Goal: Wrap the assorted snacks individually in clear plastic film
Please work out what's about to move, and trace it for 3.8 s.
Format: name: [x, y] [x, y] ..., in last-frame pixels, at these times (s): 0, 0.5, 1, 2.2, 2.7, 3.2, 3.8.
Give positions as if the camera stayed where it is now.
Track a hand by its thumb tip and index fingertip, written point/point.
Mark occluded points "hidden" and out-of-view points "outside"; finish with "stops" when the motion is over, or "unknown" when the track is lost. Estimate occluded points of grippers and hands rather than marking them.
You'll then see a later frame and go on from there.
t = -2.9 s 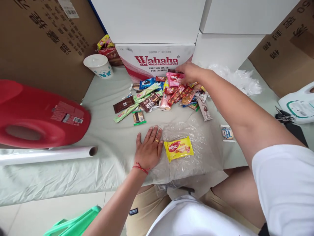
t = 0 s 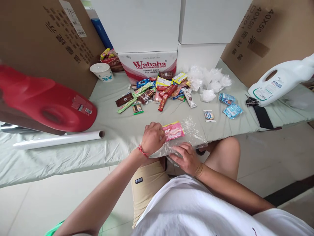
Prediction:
pink Nabati wafer packet: [173, 132] [170, 134] [170, 135] [178, 125] [175, 125] [169, 127] [169, 126]
yellow Nabati wafer packet: [171, 125] hidden hidden [175, 120] hidden hidden hidden
clear plastic film sheet: [180, 138] [172, 135] [171, 135] [179, 124] [180, 123] [169, 126] [168, 126]
left hand: [165, 136]/[163, 138] [155, 141]/[164, 139] [158, 134]/[157, 139] [182, 132]/[178, 125] [172, 122]/[172, 124] [169, 123]/[168, 120] [161, 123]/[160, 121]
right hand: [174, 158]/[168, 156] [164, 128]/[162, 129] [160, 129]/[160, 128] [183, 121]/[183, 121] [184, 116]/[187, 117] [170, 125]/[167, 123] [167, 131]/[166, 125]

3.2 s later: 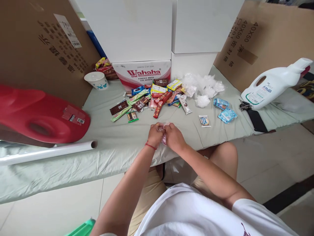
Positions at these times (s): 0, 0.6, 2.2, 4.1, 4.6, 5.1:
pink Nabati wafer packet: [165, 134] [164, 132] [223, 129] [224, 105] stops
yellow Nabati wafer packet: hidden hidden [223, 127] [226, 103] stops
clear plastic film sheet: [165, 132] [163, 133] [223, 128] [225, 104] stops
left hand: [165, 130]/[163, 126] [156, 130]/[155, 128] [186, 150]/[190, 148] [153, 148]/[157, 144] stops
right hand: [165, 131]/[163, 130] [163, 138]/[162, 132] [226, 130]/[225, 129] [212, 96]/[210, 95] unknown

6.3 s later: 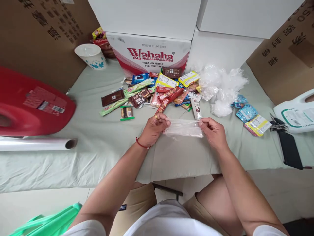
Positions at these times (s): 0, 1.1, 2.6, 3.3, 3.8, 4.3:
clear plastic film sheet: [183, 128] [189, 136] [195, 143] [184, 151] [160, 170] [172, 164]
left hand: [172, 123]/[167, 122] [182, 132]/[179, 130] [178, 135]/[175, 129] [170, 133]/[163, 129] [121, 174]/[121, 169] [158, 145]/[161, 135]
right hand: [199, 123]/[198, 123] [193, 141]/[201, 129] [214, 126]/[215, 120] [214, 168]/[213, 167] [202, 175]/[197, 167] [192, 136]/[191, 132]

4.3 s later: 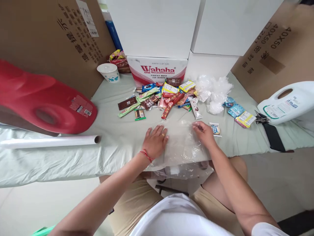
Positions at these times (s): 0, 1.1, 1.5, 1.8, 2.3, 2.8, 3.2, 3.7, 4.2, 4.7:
clear plastic film sheet: [181, 149] [181, 143] [181, 143] [181, 143] [181, 143] [181, 143] [181, 143] [178, 144] [171, 151] [180, 146]
yellow Nabati wafer packet: [187, 86] [190, 126] [177, 144] stops
yellow Nabati wafer packet: [170, 89] [170, 89] [167, 88] [167, 91] [176, 133] [174, 139] [179, 138] [179, 138] [177, 141] [178, 137]
left hand: [167, 137]/[169, 130] [163, 134]/[164, 126] [162, 135]/[164, 126] [162, 135]/[163, 126] [161, 133]/[164, 126] [161, 133]/[164, 125] [159, 131]/[159, 122] [157, 132]/[149, 115] [151, 131]/[153, 128] [172, 145]/[178, 143]
right hand: [194, 128]/[193, 127] [183, 114]/[173, 115] [170, 96]/[167, 94] [170, 93]/[172, 88] [177, 125]/[175, 128] [174, 148]/[171, 132] [176, 126]/[175, 116] [179, 129]/[176, 131] [183, 151]/[175, 146] [179, 159]/[178, 153]

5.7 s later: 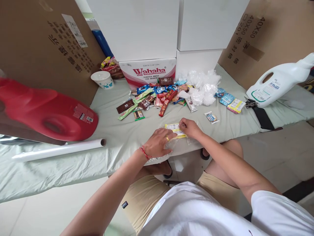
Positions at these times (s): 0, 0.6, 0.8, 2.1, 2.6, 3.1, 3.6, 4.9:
clear plastic film sheet: [176, 135] [178, 131] [180, 131] [183, 129] [181, 130] [176, 128] [177, 129] [240, 115]
yellow Nabati wafer packet: [177, 135] [175, 135] [175, 135] [179, 133] [180, 135] [174, 133] [175, 132] [241, 117]
yellow Nabati wafer packet: [176, 130] [175, 130] [175, 130] [178, 128] [179, 129] [176, 127] [177, 128] [240, 115]
left hand: [171, 147]/[176, 136] [161, 129]/[160, 127] [161, 130]/[161, 129] [176, 133]/[175, 128] [178, 136]/[179, 130] [172, 139]/[177, 133] unknown
right hand: [180, 126]/[180, 127] [188, 122]/[186, 121] [188, 120]/[184, 118] [195, 125]/[197, 120] [189, 122]/[193, 124] [174, 132]/[174, 128] [171, 135]/[175, 125] [204, 94]/[200, 95]

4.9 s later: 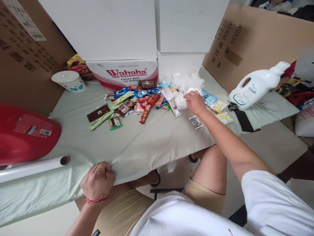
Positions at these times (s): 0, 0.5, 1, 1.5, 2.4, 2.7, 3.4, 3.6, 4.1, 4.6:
clear plastic film sheet: [182, 101] [174, 104] [172, 155] [175, 155] [170, 157] [169, 160] [165, 153] [170, 158] [173, 160] [169, 160]
left hand: [107, 171]/[108, 170] [105, 171]/[108, 170] [172, 159]/[171, 159] [170, 160]/[168, 161] [167, 158]/[163, 161] [155, 152]/[152, 156] [154, 151]/[154, 156] [171, 161]/[166, 159] [179, 169]/[170, 162] [169, 157]/[169, 160]
right hand: [187, 99]/[184, 99] [176, 108]/[179, 112] [173, 155]/[177, 159] [179, 156]/[181, 158] [175, 158]/[176, 161] [184, 153]/[186, 156] [171, 155]/[170, 156] [172, 154]/[171, 157] [174, 151]/[177, 154] [173, 157]/[174, 152]

